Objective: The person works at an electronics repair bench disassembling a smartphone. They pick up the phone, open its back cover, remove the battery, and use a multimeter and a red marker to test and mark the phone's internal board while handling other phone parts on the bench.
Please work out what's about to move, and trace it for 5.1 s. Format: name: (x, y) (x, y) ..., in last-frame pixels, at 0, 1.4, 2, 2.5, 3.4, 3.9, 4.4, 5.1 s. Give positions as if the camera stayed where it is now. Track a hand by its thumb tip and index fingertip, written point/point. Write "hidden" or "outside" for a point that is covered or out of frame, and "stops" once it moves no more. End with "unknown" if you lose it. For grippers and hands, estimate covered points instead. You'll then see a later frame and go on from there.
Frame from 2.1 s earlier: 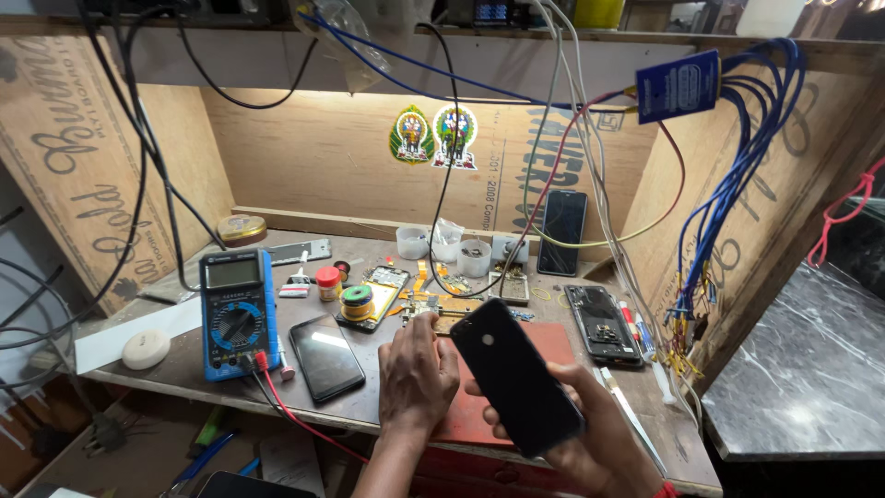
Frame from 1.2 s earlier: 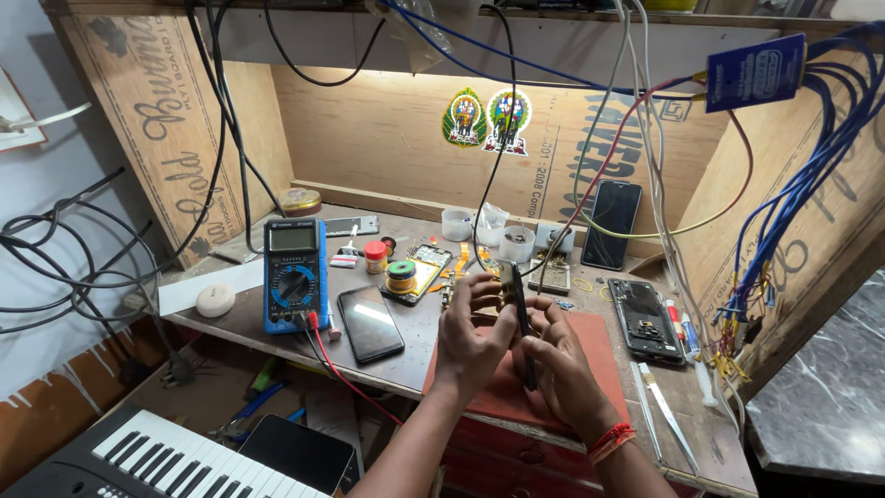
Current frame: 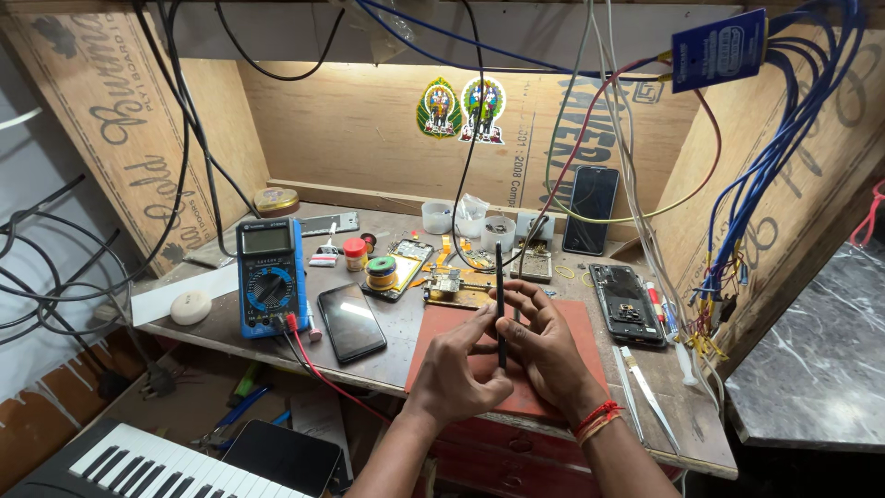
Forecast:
black phone back cover: (498, 307) (497, 301) (494, 299) (486, 305) (482, 317) (483, 319) (478, 308) (466, 291)
left hand: (498, 368)/(492, 300) (489, 363)/(484, 287) (489, 352)/(487, 282) (488, 277)/(495, 232) (493, 257)/(483, 249) (491, 255)/(485, 248) (471, 260)/(480, 244) (462, 309)/(450, 273)
right hand: (503, 322)/(504, 288) (494, 337)/(507, 277) (493, 339)/(509, 278) (485, 347)/(497, 279) (484, 353)/(493, 282) (488, 355)/(495, 279) (489, 353)/(496, 281) (504, 338)/(502, 279)

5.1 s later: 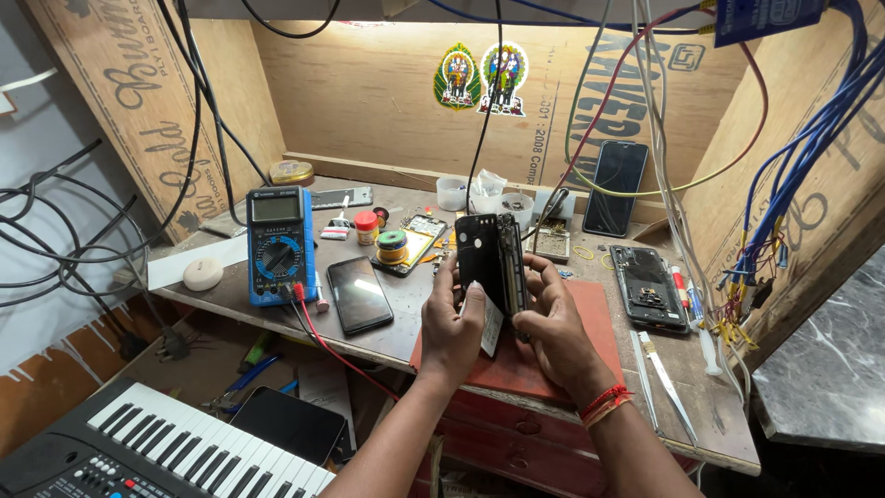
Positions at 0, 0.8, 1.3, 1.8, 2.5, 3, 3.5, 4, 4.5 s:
smartphone body: (513, 274) (509, 281) (507, 290) (496, 321) (484, 344) stops
black phone back cover: (478, 270) (458, 265) (431, 257) (414, 258) (424, 262) (435, 261) (457, 275) (460, 271) (477, 273)
white phone battery: (489, 325) (474, 319) (455, 302) (443, 297) (450, 299) (458, 298) (510, 266) (515, 268) (495, 280)
left hand: (474, 288)/(462, 250) (456, 282)/(457, 265) (419, 275)/(423, 262) (398, 282)/(402, 269) (406, 281)/(411, 268) (420, 280)/(413, 257) (436, 279)/(429, 260) (442, 279)/(434, 257) (473, 287)/(466, 259)
right hand: (516, 320)/(516, 259) (541, 290)/(528, 264) (545, 294)/(533, 269) (523, 310)/(516, 285) (489, 322)/(493, 292) (486, 322)/(479, 296) (525, 284)/(523, 280) (531, 284)/(537, 267) (508, 292)/(520, 280)

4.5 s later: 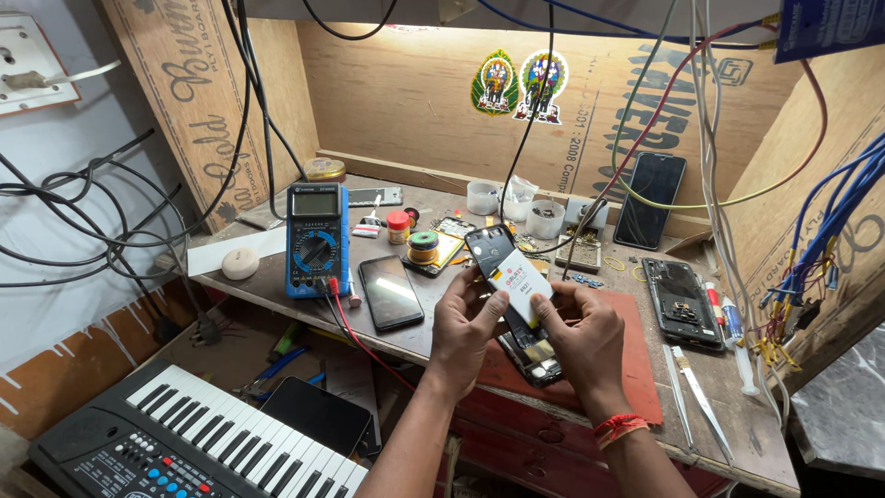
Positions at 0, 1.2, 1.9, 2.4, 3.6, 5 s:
black phone back cover: (506, 278) (510, 278) (515, 277) (573, 298) (630, 310) (630, 310)
white phone battery: (521, 286) (518, 285) (525, 287) hidden (632, 310) (632, 310)
left hand: (502, 292)/(495, 263) (511, 295)/(488, 263) (514, 298)/(501, 276) (464, 276)/(477, 269) (454, 280)/(470, 266) (457, 282)/(455, 276)
right hand: (536, 298)/(547, 288) (517, 313)/(540, 284) (526, 321)/(535, 286) (591, 329)/(589, 303) (564, 343)/(581, 299) (540, 376)/(553, 296)

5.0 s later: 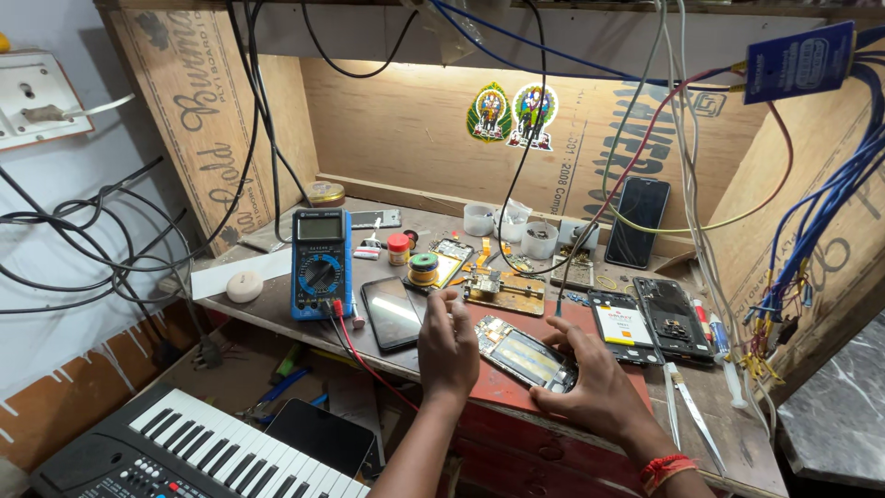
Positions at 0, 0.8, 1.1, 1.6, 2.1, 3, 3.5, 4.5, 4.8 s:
left hand: (455, 301)/(453, 296) (494, 314)/(475, 303) (499, 319)/(481, 314) (496, 320)/(481, 321) stops
right hand: (538, 393)/(549, 314) (551, 381)/(549, 315) (549, 383)/(545, 317) (545, 383)/(542, 328) (544, 383)/(539, 332) (546, 382)/(541, 336) (544, 382)/(539, 338) (547, 382)/(538, 346) (545, 382)/(536, 344)

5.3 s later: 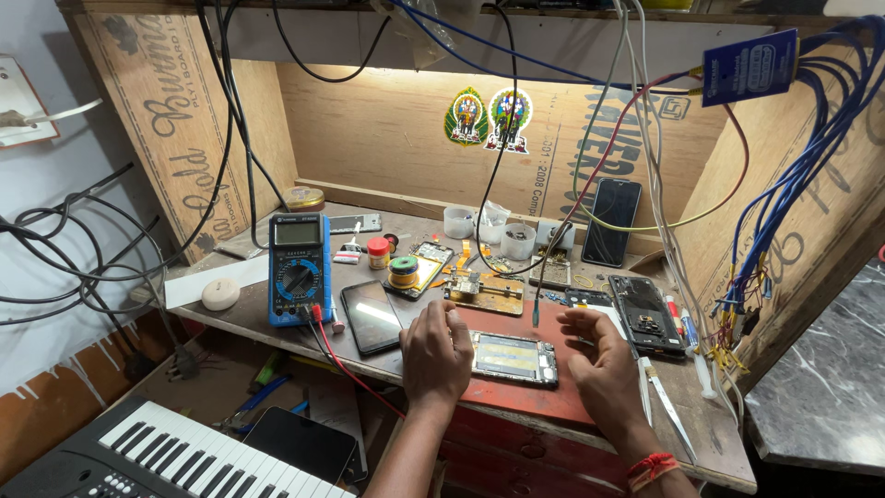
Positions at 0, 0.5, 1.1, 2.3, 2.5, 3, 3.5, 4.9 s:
left hand: (453, 310)/(451, 311) (447, 312)/(446, 310) (446, 312)/(447, 310) (447, 316)/(447, 317) (447, 315)/(447, 317) (447, 317)/(447, 320) (466, 326)/(456, 336) (472, 325)/(462, 337)
right hand: (579, 355)/(564, 316) (586, 349)/(567, 328) (593, 341)/(576, 322) (574, 348)/(564, 329) (572, 349)/(564, 330) (571, 350)/(561, 331) (557, 351)/(555, 335) (664, 281)/(664, 281)

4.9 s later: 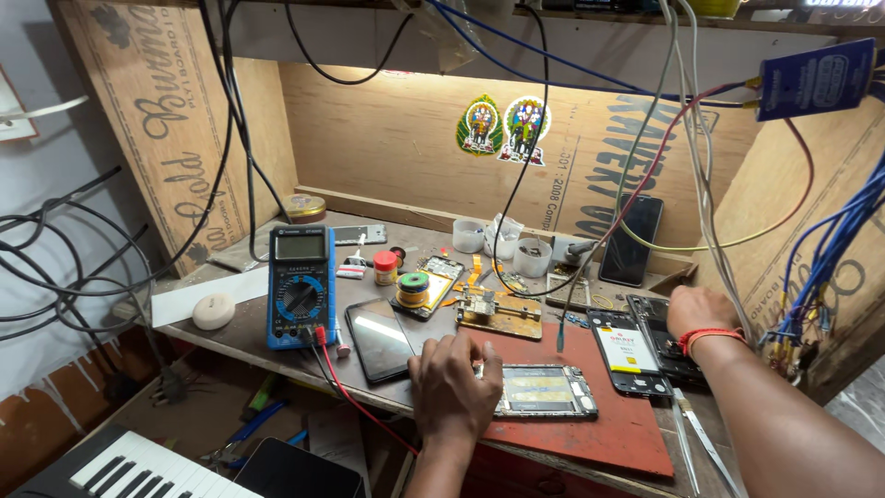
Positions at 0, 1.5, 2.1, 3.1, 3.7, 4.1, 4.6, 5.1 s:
red screwdriver with white cap: hidden (643, 366) (660, 367) (639, 335) (607, 347) (602, 352) (603, 363) (600, 359)
right hand: (682, 301)/(681, 301) (628, 388)/(666, 339) (625, 374)/(697, 353) (619, 359)/(659, 308) (592, 376)/(620, 317) (587, 383)/(612, 324) (584, 385)/(612, 336) (592, 377)/(609, 327)

